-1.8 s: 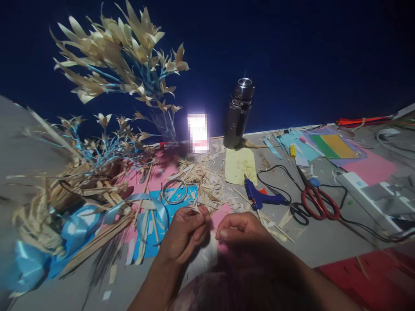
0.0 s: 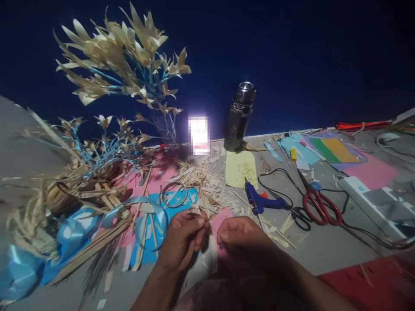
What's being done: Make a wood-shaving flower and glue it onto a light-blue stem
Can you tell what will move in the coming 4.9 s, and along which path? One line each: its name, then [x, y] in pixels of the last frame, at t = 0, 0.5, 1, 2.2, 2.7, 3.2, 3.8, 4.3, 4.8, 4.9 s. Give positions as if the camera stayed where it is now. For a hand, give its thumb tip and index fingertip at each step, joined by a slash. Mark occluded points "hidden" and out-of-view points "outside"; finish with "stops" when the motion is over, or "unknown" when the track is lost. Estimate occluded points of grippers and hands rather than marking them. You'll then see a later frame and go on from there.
left hand: [207, 218]/[208, 224] [208, 218]/[207, 224] [207, 216]/[206, 223] [208, 215]/[205, 221] [211, 217]/[209, 219] [213, 217]/[211, 223] [213, 219]/[210, 226] [214, 220]/[212, 225] stops
right hand: [221, 236]/[220, 245] [222, 240]/[221, 248] [221, 236]/[220, 245] [218, 238]/[213, 236] [223, 236]/[216, 236] [222, 236]/[217, 239] stops

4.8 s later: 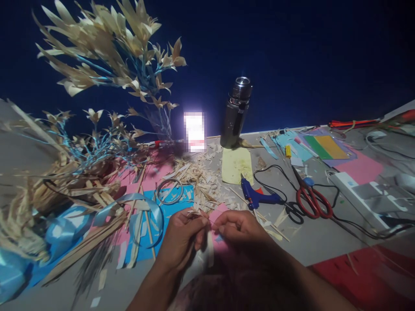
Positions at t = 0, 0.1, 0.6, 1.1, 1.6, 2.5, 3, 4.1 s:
left hand: [211, 216]/[208, 222] [212, 218]/[208, 222] [212, 215]/[209, 220] [212, 215]/[208, 219] [211, 216]/[209, 218] [209, 219]/[211, 219] [216, 221]/[212, 241] [199, 214]/[200, 218]
right hand: [220, 233]/[214, 235] [220, 233]/[214, 235] [225, 235]/[215, 236] [227, 238]/[218, 237] [227, 236]/[218, 237] [226, 234]/[218, 234] [211, 224]/[214, 224] [219, 225]/[211, 231]

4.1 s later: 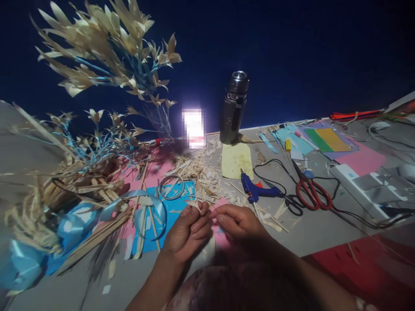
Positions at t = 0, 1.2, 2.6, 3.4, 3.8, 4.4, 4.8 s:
left hand: [198, 207]/[199, 211] [204, 207]/[205, 212] [205, 206]/[206, 212] [207, 208]/[208, 210] [207, 208]/[208, 211] [205, 207]/[206, 209] [208, 204]/[211, 211]
right hand: [218, 217]/[211, 223] [217, 224]/[206, 229] [217, 223]/[206, 228] [216, 221]/[203, 227] [216, 222]/[203, 232] [217, 223]/[205, 229] [218, 222]/[204, 227]

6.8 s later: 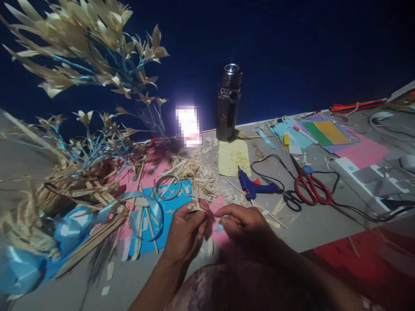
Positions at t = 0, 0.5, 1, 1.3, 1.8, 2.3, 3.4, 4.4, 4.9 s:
small wood-shaving flower: [195, 206] [195, 207] [195, 207] [195, 207] [195, 206] [195, 207] [198, 208] [198, 206] [202, 216]
right hand: [226, 221]/[215, 221] [226, 222]/[215, 223] [225, 223]/[215, 223] [226, 223]/[216, 223] [226, 222]/[215, 222] [225, 222]/[214, 222] [221, 223]/[214, 228] [213, 219]/[214, 222] [214, 214]/[211, 221]

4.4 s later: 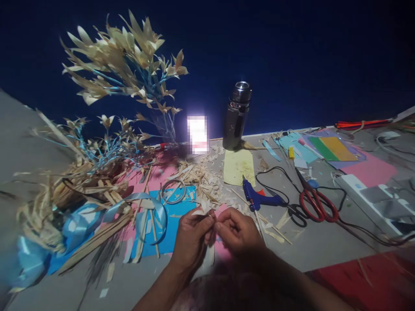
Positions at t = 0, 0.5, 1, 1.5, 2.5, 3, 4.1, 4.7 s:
small wood-shaving flower: [204, 212] [207, 222] [208, 201] [215, 210] [200, 220] [199, 219] [196, 205] [211, 207]
left hand: [215, 217]/[209, 221] [213, 224]/[212, 222] [220, 204]/[211, 217] [227, 213]/[225, 217] [207, 219]/[209, 224] [208, 218]/[208, 225] [198, 206]/[198, 212] [212, 209]/[213, 217]
right hand: [217, 226]/[219, 230] [219, 221]/[216, 228] [224, 219]/[222, 227] [232, 219]/[228, 230] [216, 221]/[212, 229] [216, 221]/[214, 230] [218, 209]/[214, 213] [216, 211]/[211, 217]

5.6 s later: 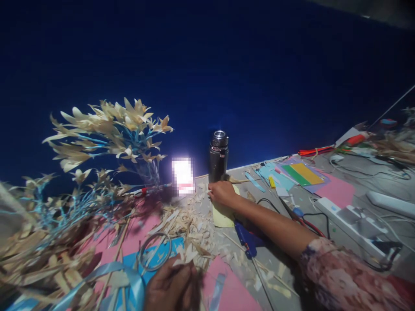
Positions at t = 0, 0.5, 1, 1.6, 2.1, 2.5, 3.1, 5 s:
small wood-shaving flower: hidden hidden [180, 250] [186, 260] [188, 272] [192, 266] [201, 259] [194, 238]
thin wood-shaving strip: hidden [208, 189] [208, 198] [210, 265] [209, 271] [212, 275] [215, 261] hidden
right hand: [210, 193]/[212, 193] [209, 193]/[212, 191] [211, 193]/[212, 201] [219, 265]/[218, 270] [218, 272]/[215, 279] [213, 284]/[216, 277] [218, 262]/[218, 267] [272, 199]/[268, 201]

